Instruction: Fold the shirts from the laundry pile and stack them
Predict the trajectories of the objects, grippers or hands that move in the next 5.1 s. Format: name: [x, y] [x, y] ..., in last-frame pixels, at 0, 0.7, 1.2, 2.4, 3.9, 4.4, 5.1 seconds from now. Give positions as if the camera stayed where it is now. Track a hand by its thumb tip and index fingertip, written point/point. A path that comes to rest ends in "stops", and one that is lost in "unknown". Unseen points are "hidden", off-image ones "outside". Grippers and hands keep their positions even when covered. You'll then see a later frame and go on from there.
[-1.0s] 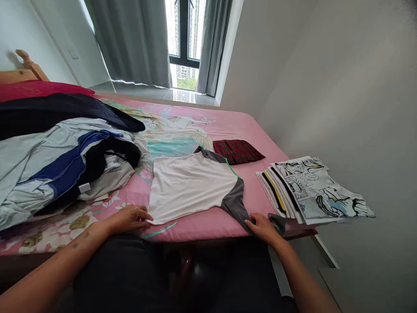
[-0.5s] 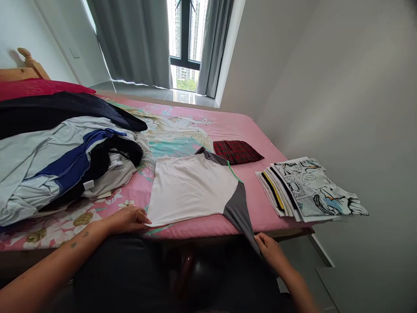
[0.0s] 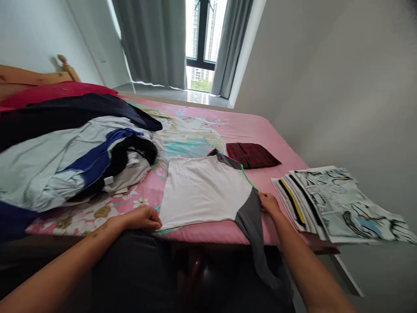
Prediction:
white shirt with gray sleeves: [208, 190] [203, 190] [209, 188] [206, 193] [201, 191] stops
left hand: [161, 226]/[154, 231] [160, 226]/[149, 229] [159, 232]/[152, 233] [177, 188]/[176, 177] [177, 187]/[176, 177] [174, 176]/[171, 170] [170, 156]/[169, 157]
right hand: [259, 192]/[259, 198] [198, 168]/[198, 169] [172, 163]/[173, 163] [210, 154]/[209, 154] [212, 164]/[210, 161] [231, 160]/[233, 160] [228, 156]/[230, 156]

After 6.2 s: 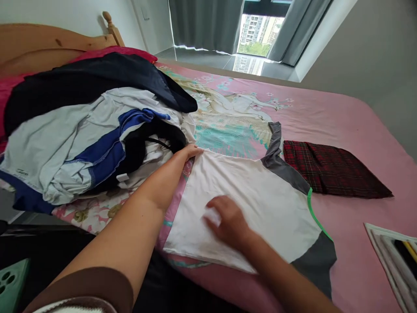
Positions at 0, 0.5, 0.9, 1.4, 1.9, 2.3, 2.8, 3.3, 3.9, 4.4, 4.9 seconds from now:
white shirt with gray sleeves: [244, 200] [234, 203] [232, 204] [225, 202] [233, 202] [235, 203] [234, 212] [242, 234] [235, 214] [237, 224] [234, 210]
left hand: [206, 153]/[201, 153] [201, 148]/[199, 148] [206, 168]/[209, 159] [203, 177]/[200, 164] [228, 229]/[229, 207] [188, 235]/[182, 214] [169, 241]/[164, 232] unknown
right hand: [207, 215]/[208, 208] [167, 250]/[164, 250] [225, 190]/[221, 184] [263, 205]/[264, 191] [285, 243]/[283, 222] outside outside outside outside unknown

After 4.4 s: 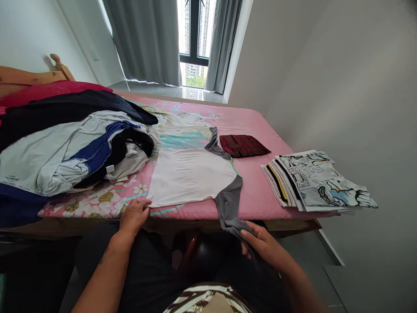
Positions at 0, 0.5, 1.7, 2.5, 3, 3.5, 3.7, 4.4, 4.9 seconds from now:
white shirt with gray sleeves: [192, 175] [192, 174] [190, 167] [193, 180] [193, 179] [197, 177] [198, 176] [203, 178] [204, 177]
left hand: [149, 207]/[151, 202] [147, 206]/[152, 203] [156, 182]/[150, 186] [156, 197]/[149, 196] [154, 197]/[148, 195] [176, 177]/[176, 173] [223, 169]/[219, 163] [230, 152]/[225, 153] [228, 141]/[227, 141]
right hand: [241, 231]/[240, 240] [244, 206]/[242, 202] [235, 184]/[233, 182] [243, 200]/[245, 204] [244, 194]/[243, 198] stops

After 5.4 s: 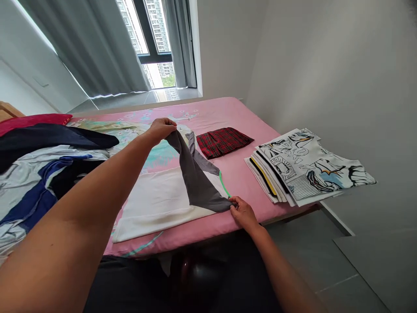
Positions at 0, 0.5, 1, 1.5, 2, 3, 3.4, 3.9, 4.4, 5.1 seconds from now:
right hand: [232, 206]/[229, 200] [231, 205]/[231, 206] [220, 200]/[219, 198] [215, 189]/[216, 190] [214, 193]/[221, 197] [230, 208]/[234, 212] [201, 216]/[197, 214] [196, 214]/[191, 206] stops

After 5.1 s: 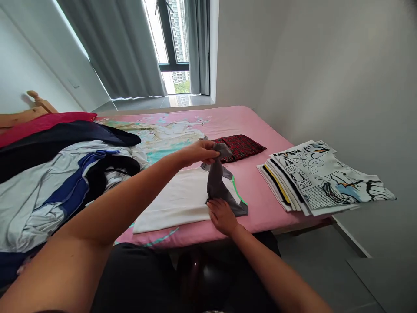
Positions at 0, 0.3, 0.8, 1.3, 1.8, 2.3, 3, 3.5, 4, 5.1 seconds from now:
left hand: [220, 157]/[219, 155] [200, 215]/[204, 215] [159, 218]/[162, 210] [158, 210]/[154, 212] [153, 209]/[152, 211] [154, 212]/[154, 210] [153, 217]/[155, 208] [145, 223]/[149, 208] [183, 196]/[185, 199] [202, 188]/[202, 188]
right hand: [211, 213]/[206, 204] [210, 214]/[206, 202] [209, 216]/[211, 213] [209, 216]/[212, 215] [209, 217]/[211, 211] [224, 226]/[225, 211] [232, 209]/[229, 204] [232, 216]/[230, 215] [229, 213]/[226, 209] [234, 206]/[231, 202]

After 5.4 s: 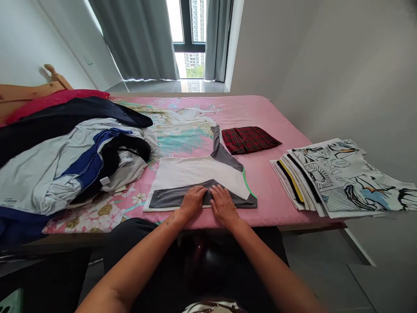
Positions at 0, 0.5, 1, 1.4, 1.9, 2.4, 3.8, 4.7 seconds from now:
left hand: [203, 194]/[208, 190] [193, 202]/[189, 188] [169, 199]/[166, 188] [185, 204]/[181, 190] [158, 214]/[168, 202] [151, 209]/[164, 201] [182, 171]/[181, 164] unknown
right hand: [214, 200]/[211, 191] [210, 201]/[213, 187] [233, 200]/[236, 188] [223, 214]/[223, 200] [251, 214]/[239, 203] [246, 206]/[236, 199] [214, 160]/[213, 156] [205, 128]/[206, 123]

